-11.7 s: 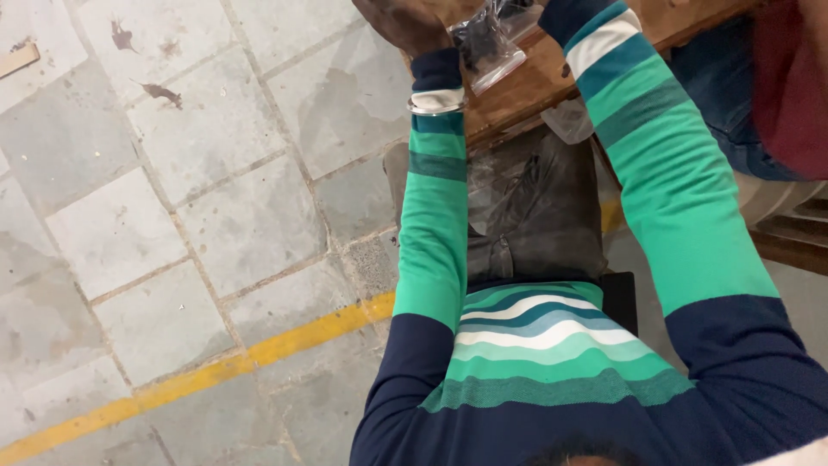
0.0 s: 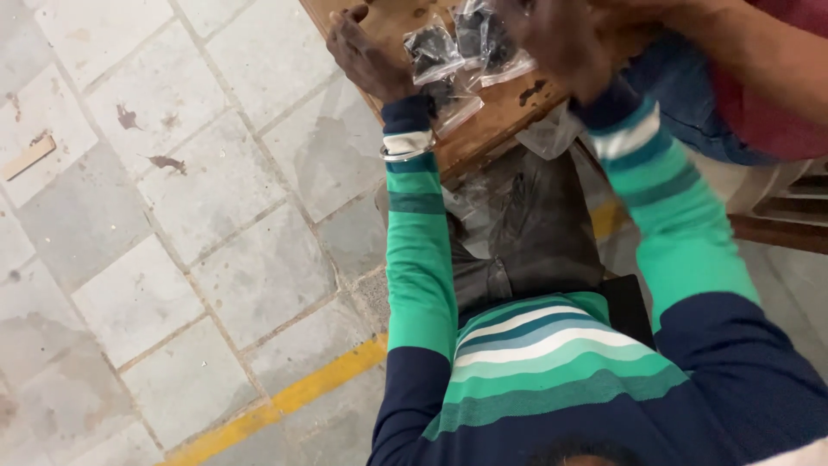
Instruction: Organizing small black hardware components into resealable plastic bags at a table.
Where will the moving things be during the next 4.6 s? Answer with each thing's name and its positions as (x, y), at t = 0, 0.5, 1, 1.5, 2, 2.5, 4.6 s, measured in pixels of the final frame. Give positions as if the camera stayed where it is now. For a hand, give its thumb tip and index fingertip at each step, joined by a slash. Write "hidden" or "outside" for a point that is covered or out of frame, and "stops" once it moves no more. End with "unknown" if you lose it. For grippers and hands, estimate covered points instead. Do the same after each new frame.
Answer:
left hand: (336, 23)/(366, 14) (341, 34)/(362, 24) (434, 117)/(451, 90) (561, 362)/(670, 187) (429, 271)/(520, 185) (449, 353)/(563, 280) outside

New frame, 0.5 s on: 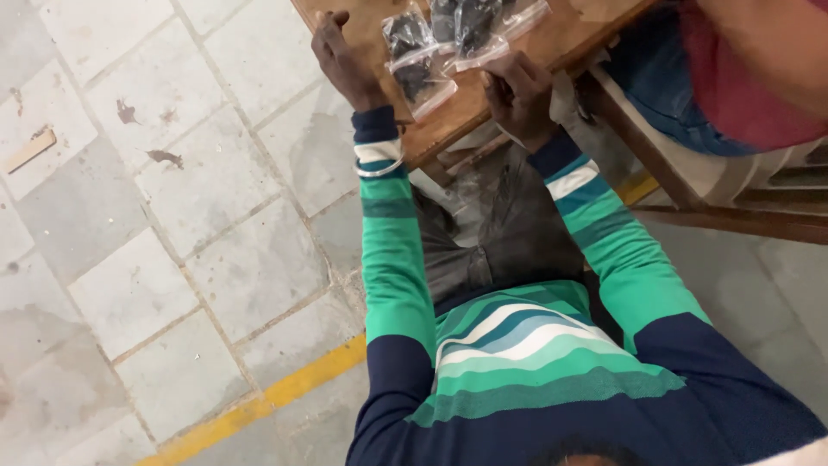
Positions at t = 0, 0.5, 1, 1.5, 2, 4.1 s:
left hand: (319, 25)/(342, 16) (399, 103)/(417, 78) (458, 314)/(566, 153) (377, 246)/(462, 163) (391, 322)/(494, 250) outside
right hand: (481, 73)/(484, 67) (492, 53)/(495, 54) (489, 40)/(493, 40) (490, 51)/(495, 52) (494, 41)/(499, 45) unknown

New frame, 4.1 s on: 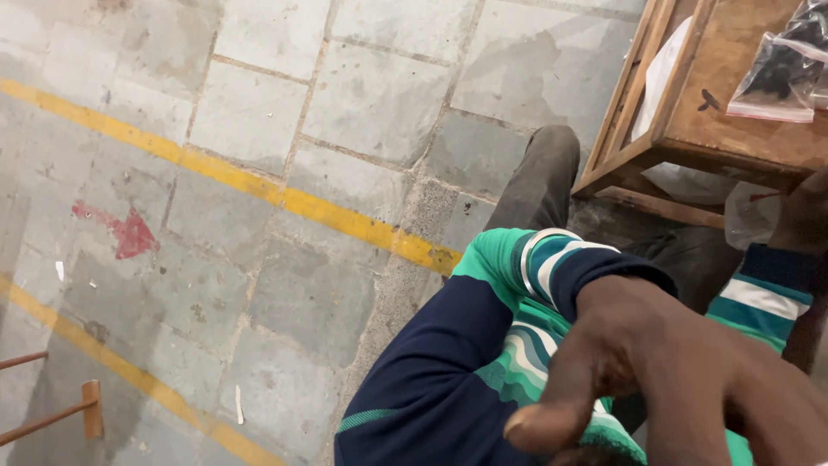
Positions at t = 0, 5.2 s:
small clear zip bag of black parts: (775, 82) (728, 96)
left hand: (521, 391)/outside (735, 73)/(748, 67)

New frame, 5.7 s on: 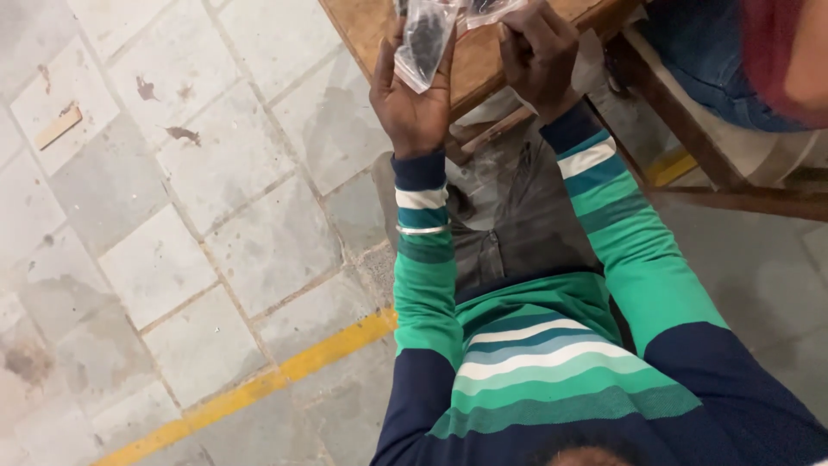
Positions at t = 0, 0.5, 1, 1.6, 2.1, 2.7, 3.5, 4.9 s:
left hand: (376, 50)/(394, 17) (375, 41)/(416, 3) (422, 34)/(424, 19) (411, 20)/outside (418, 27)/outside (424, 30)/outside (438, 33)/outside (444, 33)/outside
right hand: (500, 22)/(506, 20) (510, 33)/(518, 39) (510, 36)/(516, 43) (509, 24)/(514, 21) (508, 22)/(512, 21) (507, 21)/(512, 20) (515, 21)/(522, 15) (519, 25)/(527, 22)

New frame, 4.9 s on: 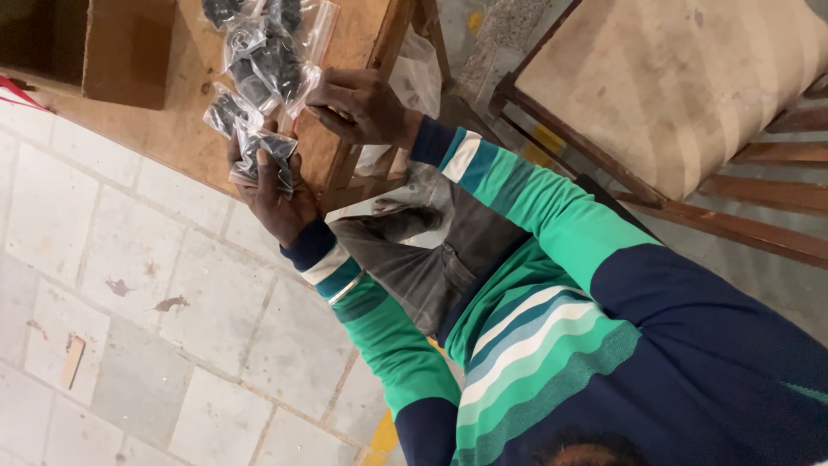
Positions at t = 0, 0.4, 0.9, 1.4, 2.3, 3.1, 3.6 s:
left hand: (261, 152)/(235, 129) (257, 151)/(238, 126) (258, 151)/(242, 127) (263, 150)/(249, 129) (263, 155)/(251, 134) stops

